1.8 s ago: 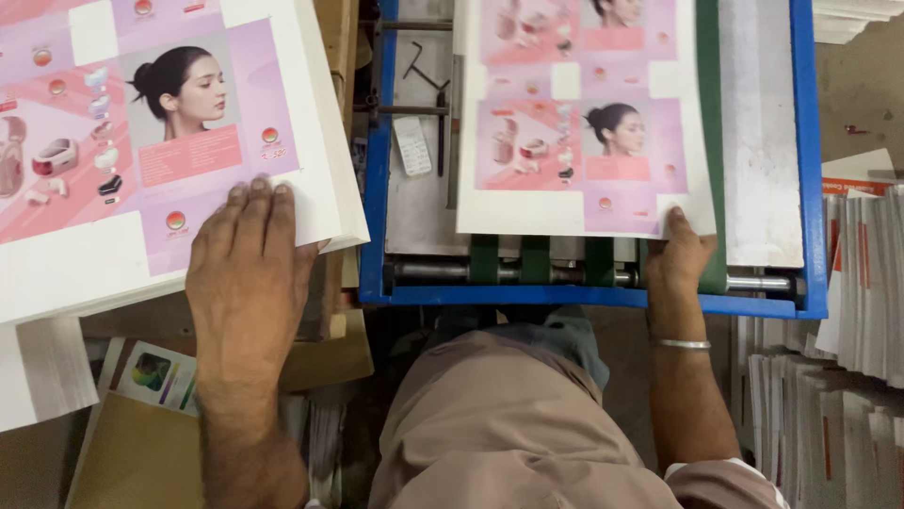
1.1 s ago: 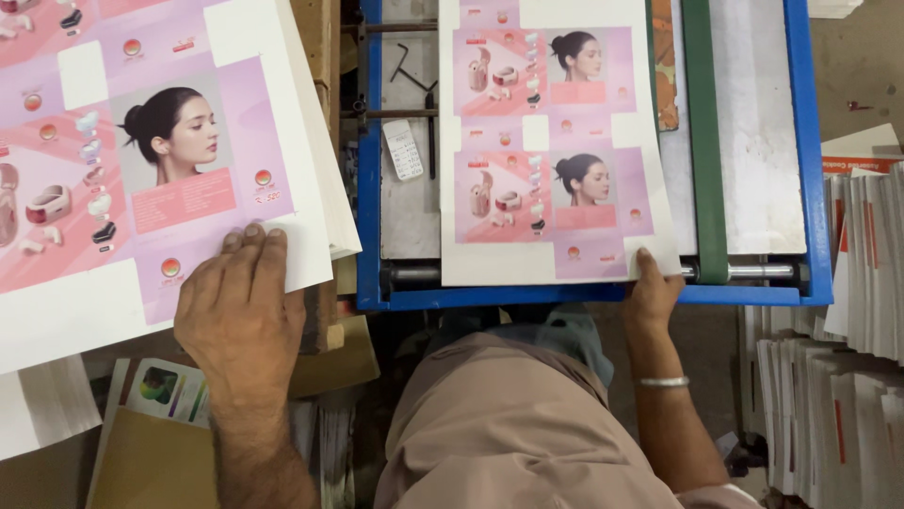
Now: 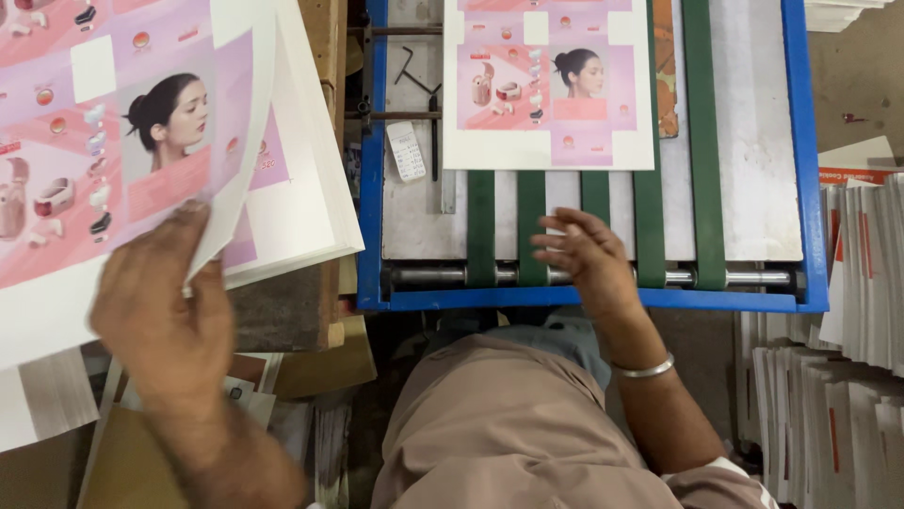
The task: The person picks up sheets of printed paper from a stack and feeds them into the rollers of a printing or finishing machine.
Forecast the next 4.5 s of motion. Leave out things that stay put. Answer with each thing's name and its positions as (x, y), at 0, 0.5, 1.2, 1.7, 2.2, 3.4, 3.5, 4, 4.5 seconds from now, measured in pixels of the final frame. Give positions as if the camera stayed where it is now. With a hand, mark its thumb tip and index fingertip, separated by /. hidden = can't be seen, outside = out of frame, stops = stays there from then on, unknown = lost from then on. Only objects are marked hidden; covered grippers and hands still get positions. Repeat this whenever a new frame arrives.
pink printed packaging sheet: (113, 134) (346, 129) (572, 147) (551, 151) (549, 101) (595, 46) stops
pink printed packaging sheet: (290, 184) (290, 184) (127, 138) (150, 138) (144, 138) (434, 100) (494, 87) (566, 145) (550, 162)
pink printed packaging sheet: hidden hidden hidden hidden hidden (89, 166) (89, 166) (122, 140) (138, 136)
left hand: (205, 242)/(200, 203) (438, 304)/(397, 234) (285, 236)/(276, 209) (301, 263)/(286, 232) (305, 267)/(285, 234) (360, 274)/(302, 209) (323, 260)/(280, 197) (293, 249)/(280, 216) (294, 261)/(279, 227)
right hand: (571, 226)/(556, 213) (549, 213)/(544, 190) (658, 272)/(669, 256) (637, 273)/(645, 260) (634, 224)/(625, 222) (609, 202)/(608, 185) (638, 205)/(643, 190) (668, 264)/(674, 252) (649, 285)/(654, 273)

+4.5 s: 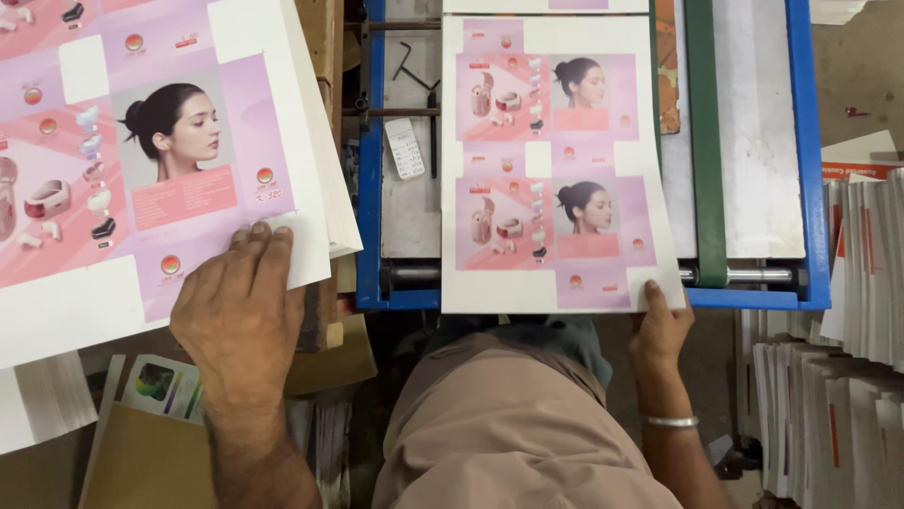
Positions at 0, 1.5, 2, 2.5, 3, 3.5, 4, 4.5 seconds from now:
pink printed packaging sheet: (554, 160) (559, 44) (559, 44) (559, 44) (559, 44) hidden hidden hidden
pink printed packaging sheet: (134, 141) (223, 145) (478, 90) (569, 146) (552, 150) (550, 98) (554, 42) (554, 42)
pink printed packaging sheet: hidden outside outside (132, 135) (137, 133) (135, 141) (120, 137) (292, 130)
left hand: (296, 265)/(280, 232) (432, 280)/(415, 217) (338, 262)/(291, 205) (297, 246)/(286, 217) (287, 248)/(281, 227) (313, 268)/(287, 228) (213, 265)/(209, 226) (479, 315)/(451, 245)
right hand: (652, 283)/(657, 271) (500, 275)/(469, 246) (632, 200)/(637, 186) (667, 272)/(676, 256) (647, 272)/(649, 261) (641, 225)/(632, 228) (602, 231)/(591, 219) (520, 226)/(504, 205)

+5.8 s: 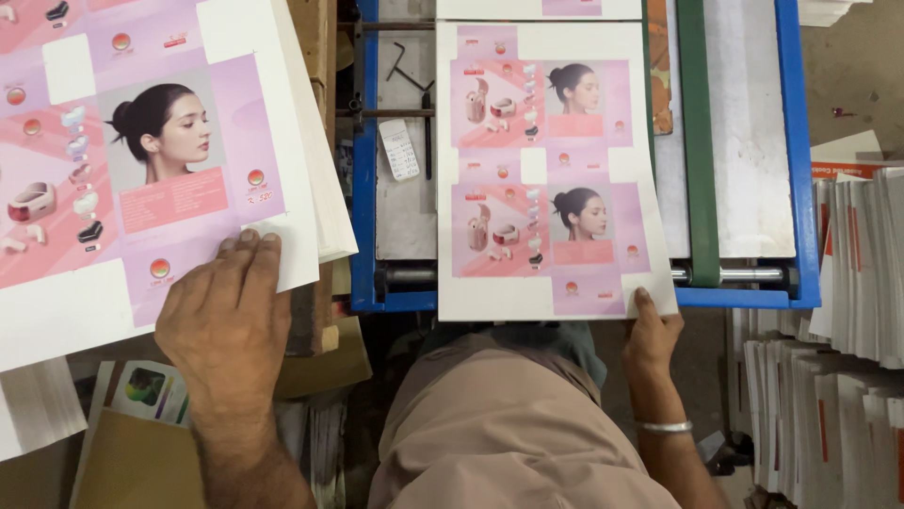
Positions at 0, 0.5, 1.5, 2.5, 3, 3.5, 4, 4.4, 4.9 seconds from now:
pink printed packaging sheet: (548, 165) (548, 113) (529, 15) (529, 15) (529, 15) hidden hidden hidden hidden
pink printed packaging sheet: (130, 141) (128, 151) (272, 140) (554, 166) (546, 153) (545, 103) (550, 44) stops
pink printed packaging sheet: hidden hidden (17, 182) (123, 134) (130, 135) (122, 136) (109, 142) (282, 135) (524, 99)
pink printed packaging sheet: hidden hidden hidden hidden hidden hidden (294, 207) (294, 207) (105, 134)
left hand: (274, 265)/(269, 243) (294, 288)/(277, 253) (476, 300)/(470, 249) (282, 260)/(275, 228) (278, 253)/(271, 233) (289, 266)/(273, 234) (209, 277)/(210, 232) (481, 314)/(464, 251) (289, 247)/(268, 199)
right hand: (641, 291)/(642, 282) (635, 232)/(627, 229) (491, 254)/(461, 234) (648, 295)/(652, 283) (639, 276)/(643, 267) (635, 223)/(628, 224) (602, 238)/(591, 226) (506, 237)/(496, 203) (647, 210)/(661, 194)

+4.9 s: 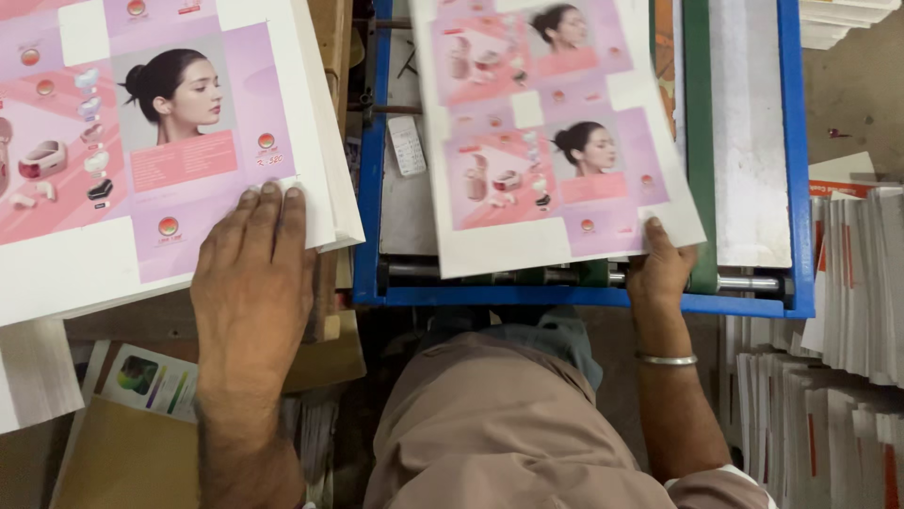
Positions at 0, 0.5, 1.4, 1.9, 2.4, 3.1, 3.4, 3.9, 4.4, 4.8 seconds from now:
pink printed packaging sheet: (544, 106) (562, 171) (562, 114) (566, 53) (566, 53) (566, 53) (566, 53) (566, 53) hidden hidden
pink printed packaging sheet: (141, 120) (166, 115) (156, 112) (160, 118) (301, 124) (585, 109) (570, 157) (576, 145) (578, 93) (589, 19)
pink printed packaging sheet: hidden hidden hidden hidden (43, 155) (142, 117) (153, 121) (159, 110) (150, 115) (141, 92)
left hand: (308, 240)/(291, 192) (305, 247)/(302, 213) (311, 258)/(300, 220) (285, 282)/(271, 224) (486, 296)/(473, 233) (296, 243)/(286, 197) (297, 251)/(293, 216) (299, 249)/(295, 225) (305, 253)/(297, 230) (309, 270)/(301, 227)
right hand: (653, 221)/(668, 206) (647, 303)/(657, 287) (631, 239)/(630, 232) (624, 249)/(611, 243) (505, 272)/(474, 241) (677, 236)/(692, 219) (659, 295)/(667, 280) (649, 296)/(658, 281) (641, 234)/(636, 230) (641, 243)/(632, 241)

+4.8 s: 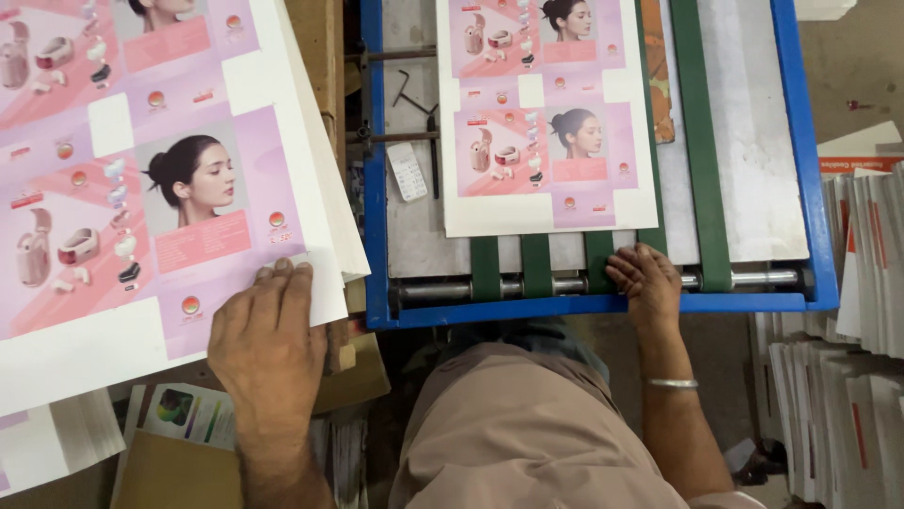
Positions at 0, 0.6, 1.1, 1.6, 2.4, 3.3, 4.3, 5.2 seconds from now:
pink printed packaging sheet: (144, 156) (135, 151) (219, 170) (502, 104) (545, 152) (532, 53) stops
pink printed packaging sheet: hidden hidden (15, 209) (15, 209) (147, 131) (134, 140) (458, 112) (544, 157)
left hand: (313, 305)/(302, 267) (306, 306)/(283, 264) (447, 282)/(429, 233) (349, 293)/(308, 245) (306, 295)/(301, 267) (289, 317)/(269, 272) (349, 292)/(312, 246) (298, 279)/(287, 246)
right hand: (645, 246)/(635, 244) (597, 250)/(585, 243) (472, 273)/(448, 246) (639, 210)/(643, 198) (640, 257)/(646, 246) (627, 245)/(622, 240) (625, 205)/(629, 188) (635, 262)/(640, 252)

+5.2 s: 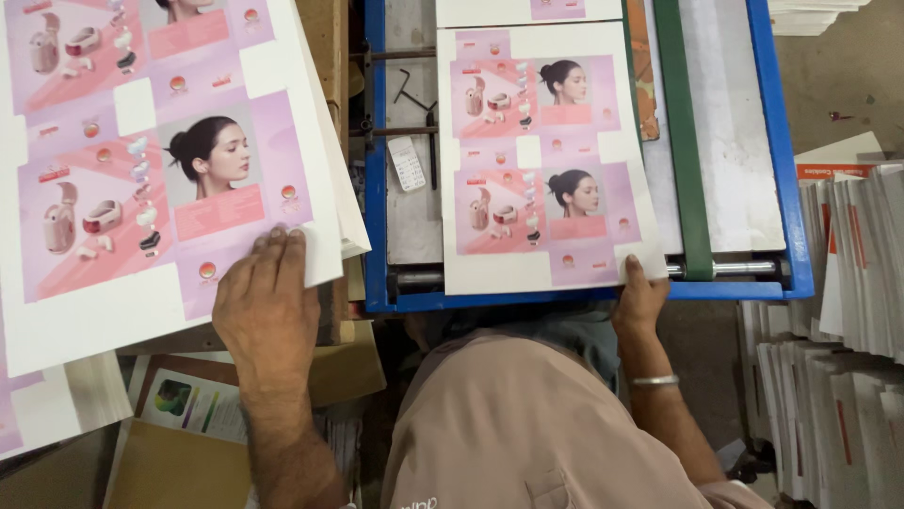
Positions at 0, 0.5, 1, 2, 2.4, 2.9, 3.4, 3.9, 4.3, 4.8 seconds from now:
pink printed packaging sheet: (542, 151) (538, 105) (521, 19) (521, 19) (521, 19) (521, 19) hidden hidden hidden hidden
pink printed packaging sheet: (153, 116) (148, 125) (128, 128) (568, 123) (548, 180) (541, 148) (533, 100) (531, 54) (531, 54) hidden
pink printed packaging sheet: hidden hidden (304, 199) (304, 199) (152, 122) (152, 126) (144, 128) (131, 128) (280, 132) (549, 100)
left hand: (304, 268)/(293, 236) (304, 273)/(294, 244) (250, 261)/(234, 219) (298, 260)/(295, 222) (309, 266)/(295, 230) (304, 265)/(297, 239) (301, 273)/(294, 243) (260, 266)/(249, 221) (470, 302)/(447, 244) (295, 253)/(284, 212)
right hand: (631, 256)/(636, 247) (624, 216)/(616, 217) (576, 225)/(564, 216) (662, 216)/(680, 215) (643, 290)/(648, 282) (632, 252)/(638, 242) (625, 215)/(617, 219) (576, 222)/(563, 210) (500, 223)/(483, 210) (665, 205)/(669, 187)

